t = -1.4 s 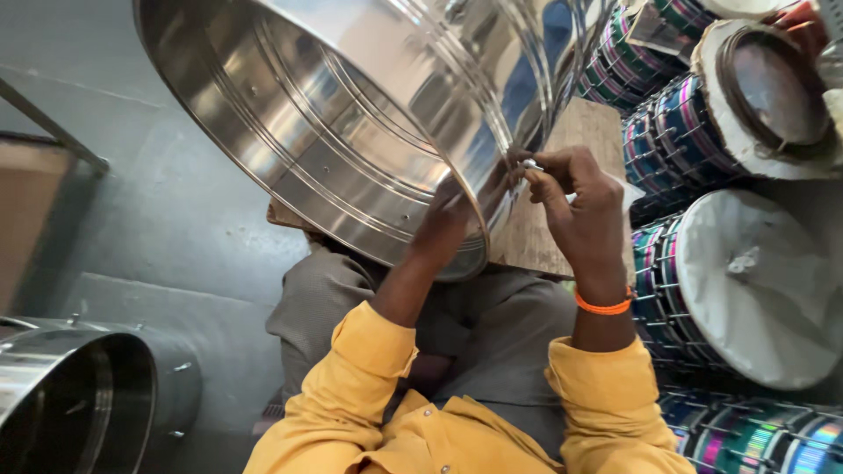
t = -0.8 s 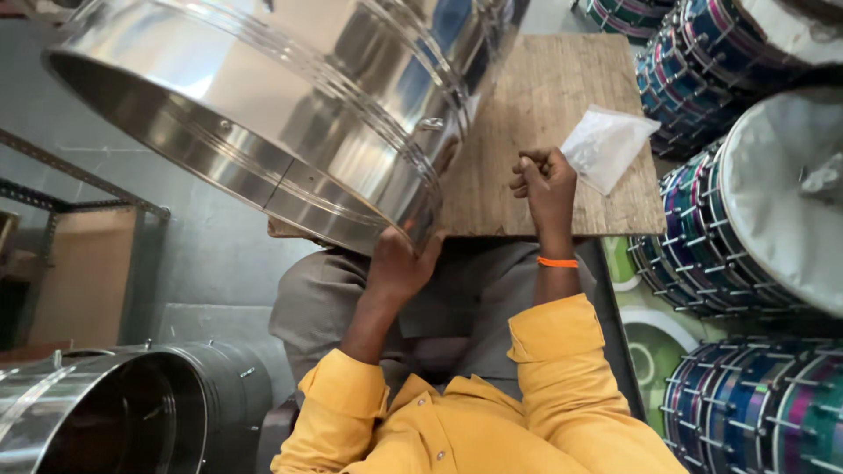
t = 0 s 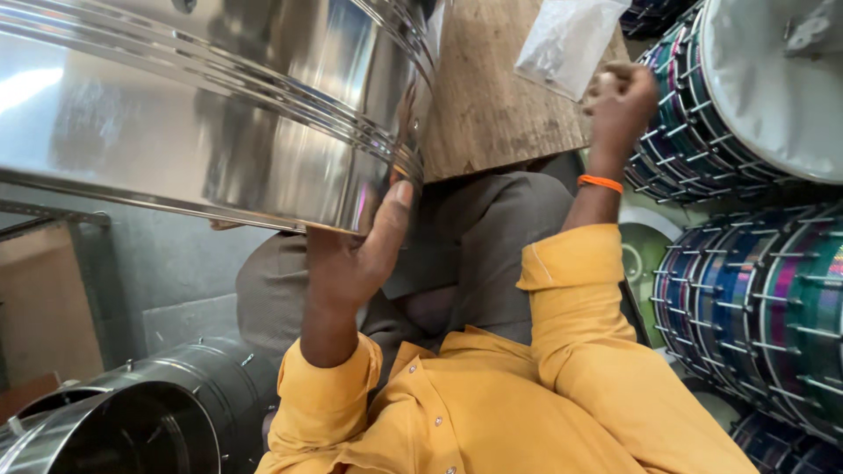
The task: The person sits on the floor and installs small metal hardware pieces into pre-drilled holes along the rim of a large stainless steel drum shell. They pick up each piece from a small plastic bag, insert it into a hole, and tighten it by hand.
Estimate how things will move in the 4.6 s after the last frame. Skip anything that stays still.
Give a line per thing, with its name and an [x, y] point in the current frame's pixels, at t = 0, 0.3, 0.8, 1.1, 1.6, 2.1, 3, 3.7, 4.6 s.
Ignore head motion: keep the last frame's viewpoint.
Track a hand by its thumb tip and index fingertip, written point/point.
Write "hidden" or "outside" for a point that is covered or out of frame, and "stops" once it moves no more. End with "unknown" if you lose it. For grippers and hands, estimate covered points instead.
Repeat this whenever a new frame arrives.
large stainless steel drum shell: [224, 99] [249, 104] [218, 95] [182, 89] [202, 65] stops
small metal lug bolt: hidden hidden [556, 74] [558, 81] [483, 102] [362, 243] [372, 243] stops
left hand: [403, 189]/[392, 179] [434, 215]/[415, 195] [429, 219]/[403, 203] [406, 219]/[386, 234] [331, 229]/[318, 208] [361, 265]/[339, 241] [367, 257]/[343, 242] [371, 258]/[351, 242] [368, 257]/[348, 237]
right hand: [604, 75]/[603, 68] [566, 98]/[567, 75] [551, 88]/[562, 75] [555, 89]/[564, 75] [481, 115]/[477, 92] [373, 250]/[365, 223] [393, 251]/[397, 231] [391, 255]/[394, 236] [389, 258]/[393, 230]

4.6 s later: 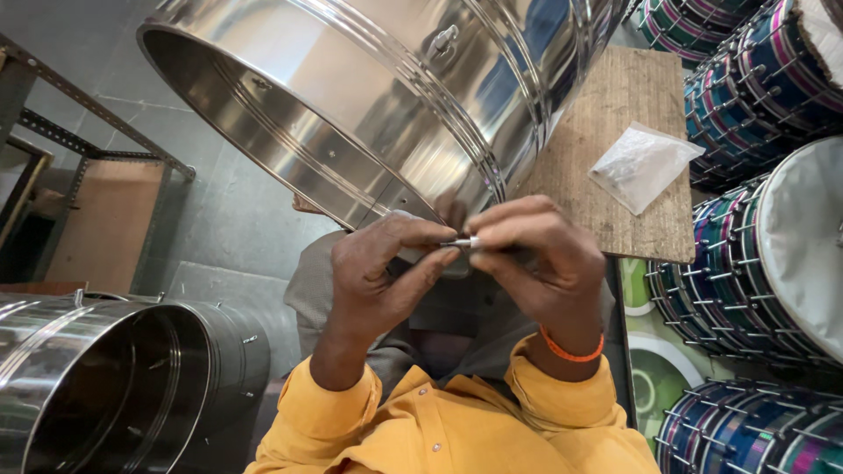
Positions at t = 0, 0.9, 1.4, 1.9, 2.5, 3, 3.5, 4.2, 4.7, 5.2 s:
large stainless steel drum shell: [375, 86] [375, 86] [375, 86] [345, 109] [340, 99] [360, 99] [355, 102] [362, 107] stops
small metal lug bolt: [444, 41] [444, 41] [444, 41] [414, 43] [396, 39] [414, 42] [410, 46] [425, 42] stops
small metal lug bolt: [461, 242] [475, 245] [461, 242] [554, 162] [517, 180] [513, 184] stops
left hand: [453, 252]/[447, 229] [455, 254]/[447, 234] [450, 251]/[446, 231] [380, 205]/[374, 193] [454, 180]/[465, 167] [478, 188]/[489, 176] [482, 194]/[488, 182] [498, 193]/[500, 182] [496, 194]/[503, 185] [492, 197]/[495, 187]
right hand: [475, 255]/[486, 233] [475, 246]/[483, 226] [472, 242]/[481, 233] [568, 160]/[578, 151] [531, 183]/[535, 174] [524, 194]/[523, 178] stops

